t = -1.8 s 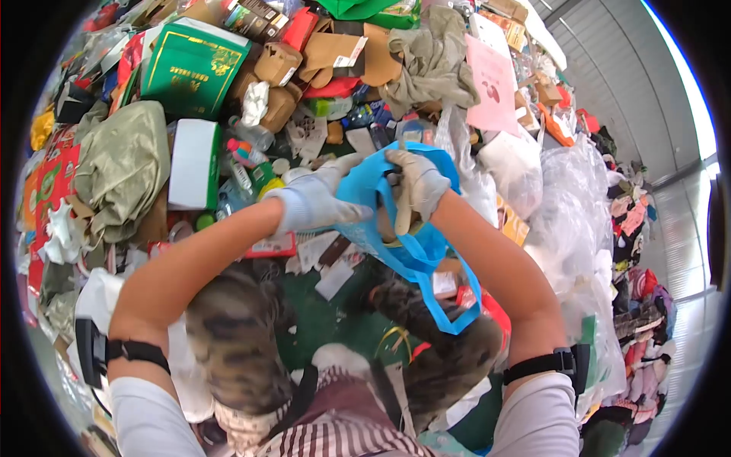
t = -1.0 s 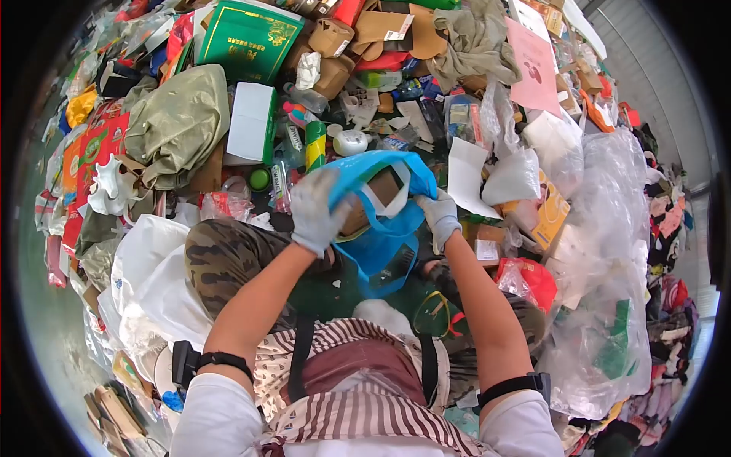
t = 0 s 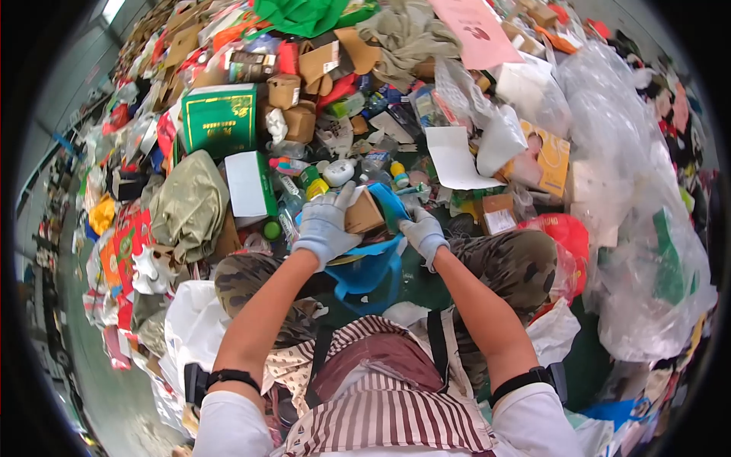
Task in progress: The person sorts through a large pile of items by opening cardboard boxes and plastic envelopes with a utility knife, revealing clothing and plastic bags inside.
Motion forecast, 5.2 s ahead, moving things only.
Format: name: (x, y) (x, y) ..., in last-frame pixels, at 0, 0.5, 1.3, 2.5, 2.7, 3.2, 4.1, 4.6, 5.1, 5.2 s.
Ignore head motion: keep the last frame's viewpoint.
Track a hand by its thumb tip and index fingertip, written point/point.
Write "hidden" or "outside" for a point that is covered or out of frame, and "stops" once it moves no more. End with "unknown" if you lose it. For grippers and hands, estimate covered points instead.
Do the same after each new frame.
blue fabric tote bag: (365, 254) (373, 285) (378, 278) (366, 250) (367, 252) (368, 252) (370, 261) stops
brown cardboard box with shipping label: (361, 213) (377, 229) hidden hidden hidden (376, 226) (320, 125) (354, 105) (349, 102) (345, 108)
utility knife with beige handle: hidden hidden (407, 272) (420, 239) (417, 240) (421, 241) (462, 207) (414, 166) (411, 143) hidden
left hand: (356, 238)/(348, 183) (375, 246)/(377, 183) (367, 275)/(372, 271) (380, 266)/(390, 231) (377, 268)/(386, 237) (374, 240)/(373, 201) (273, 143)/(283, 126) (327, 104)/(299, 102) (330, 124)/(283, 99) (320, 118)/(281, 91)
right hand: (393, 222)/(398, 216) (392, 245)/(380, 204) (378, 220)/(370, 233) (401, 188)/(401, 191) (402, 186)/(401, 191) (407, 187)/(407, 191) (443, 138)/(451, 129) (409, 113)/(402, 114) (393, 116)/(388, 93) (394, 125)/(392, 98)

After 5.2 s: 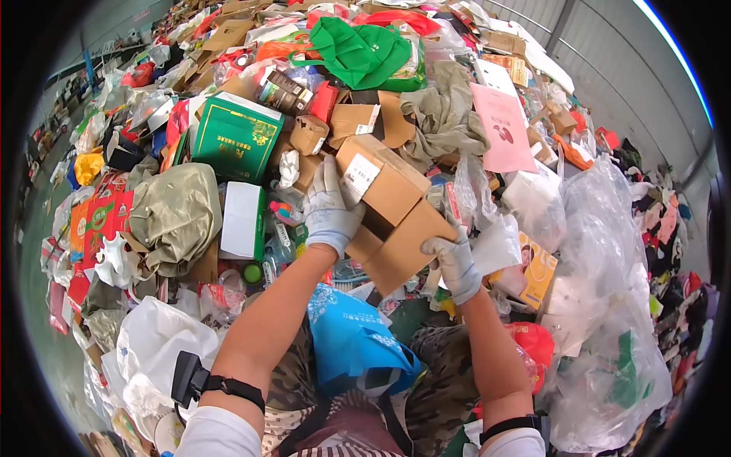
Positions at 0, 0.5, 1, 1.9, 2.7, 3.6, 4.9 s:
brown cardboard box with shipping label: (388, 206) (377, 216) (386, 230) (397, 260) (386, 249) (385, 270) (350, 325)
left hand: (357, 203)/(328, 158) (319, 192)/(301, 179) (368, 207)/(339, 198) (382, 265)/(379, 214) (369, 260)/(359, 199) (361, 275)/(368, 217) (385, 279)/(378, 259)
right hand: (432, 243)/(436, 210) (412, 268)/(413, 235) (364, 294)/(355, 269) (408, 259)/(411, 256) (422, 280)/(421, 275) (401, 284)/(401, 278) (368, 322)/(372, 304)

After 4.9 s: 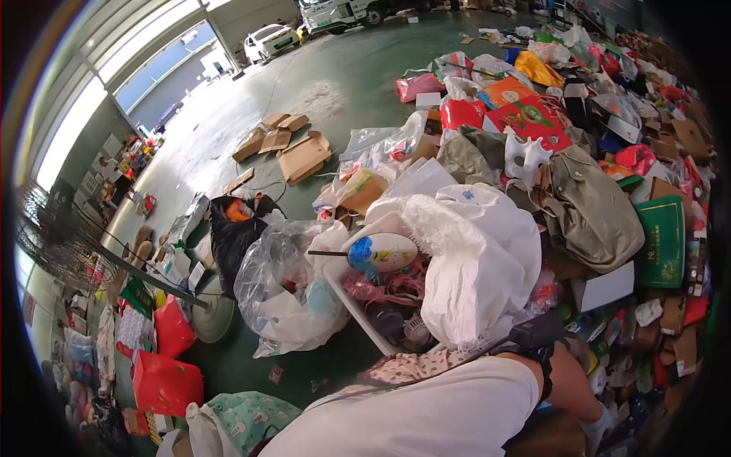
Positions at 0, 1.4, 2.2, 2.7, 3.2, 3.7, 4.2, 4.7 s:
brown cardboard box with shipping label: (548, 434) (520, 452) (497, 451) outside outside outside (565, 438) outside
left hand: (589, 454)/(599, 440) (517, 449)/(558, 421) (485, 442)/(490, 439) outside outside outside (606, 411)/(598, 422) (622, 448)/(613, 454)
right hand: (553, 450)/(565, 447) (537, 449)/(530, 453) outside outside outside outside outside unknown

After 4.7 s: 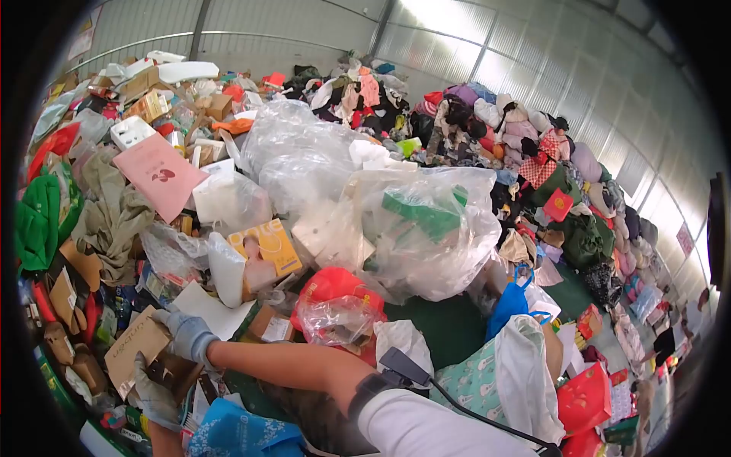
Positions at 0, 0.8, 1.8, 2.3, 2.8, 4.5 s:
brown cardboard box with shipping label: (154, 356) (162, 390) (169, 331) (147, 331) (142, 335) (183, 344)
left hand: (136, 356)/(147, 351) (157, 361)/(160, 343) (132, 345)/(113, 325) (132, 363)/(124, 344) (109, 343)/(105, 328) (149, 362)/(140, 340)
right hand: (170, 351)/(159, 314) (157, 362)/(149, 334) (195, 304)/(188, 284) (170, 317)/(171, 285) (173, 325)/(162, 299) (195, 289)/(191, 276)

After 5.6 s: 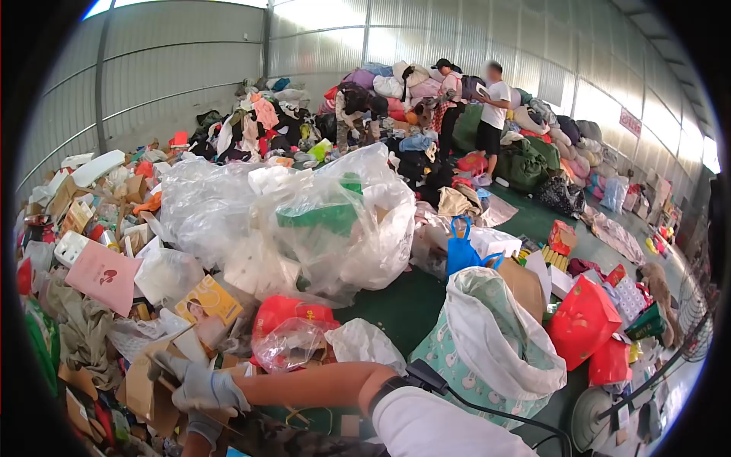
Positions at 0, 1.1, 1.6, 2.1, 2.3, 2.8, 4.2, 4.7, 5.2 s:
brown cardboard box with shipping label: (166, 386) (177, 375) (199, 375) (218, 375) (213, 373) (223, 370) stops
utility knife with beige handle: hidden hidden (227, 341) (249, 377) (242, 375) stops
left hand: (218, 402)/(212, 380) (217, 401)/(211, 376) (185, 416)/(197, 395) (168, 410)/(160, 402) (172, 392)/(165, 383) (180, 361)/(164, 365) (194, 383)/(184, 376) stops
right hand: (176, 401)/(150, 365) (181, 389)/(179, 367) (168, 381)/(177, 359) (200, 405)/(204, 390) (206, 417)/(200, 396) (209, 420)/(208, 402) (209, 422)/(207, 405) (210, 423)/(208, 405) (206, 419)/(205, 403)

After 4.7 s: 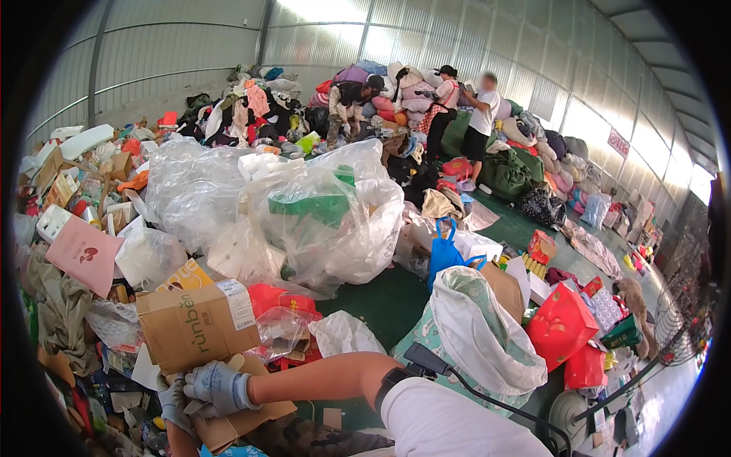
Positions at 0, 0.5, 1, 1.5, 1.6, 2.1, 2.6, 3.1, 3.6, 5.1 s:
brown cardboard box with shipping label: (211, 354) (211, 356) (219, 384) (214, 379) (214, 379) (216, 387) (222, 394) (212, 391) (216, 386) (193, 388)
utility knife with beige handle: (234, 363) (236, 365) (182, 345) hidden hidden hidden hidden hidden hidden hidden
left hand: (178, 372)/(162, 363) (179, 372)/(162, 363) (185, 399)/(178, 388) (179, 408)/(173, 393) (180, 409)/(172, 395) (186, 417)/(169, 392) (189, 416)/(175, 397) (185, 417)/(176, 394) (195, 421)/(187, 395) (178, 408)/(152, 393)
right hand: (201, 415)/(198, 395) (196, 411)/(195, 393) (184, 352)/(170, 315) (199, 314)/(205, 294) (205, 330)/(204, 306) (207, 348)/(190, 319) (179, 342)/(180, 338) (202, 344)/(192, 350) (195, 303)/(182, 320) (207, 378)/(188, 358)

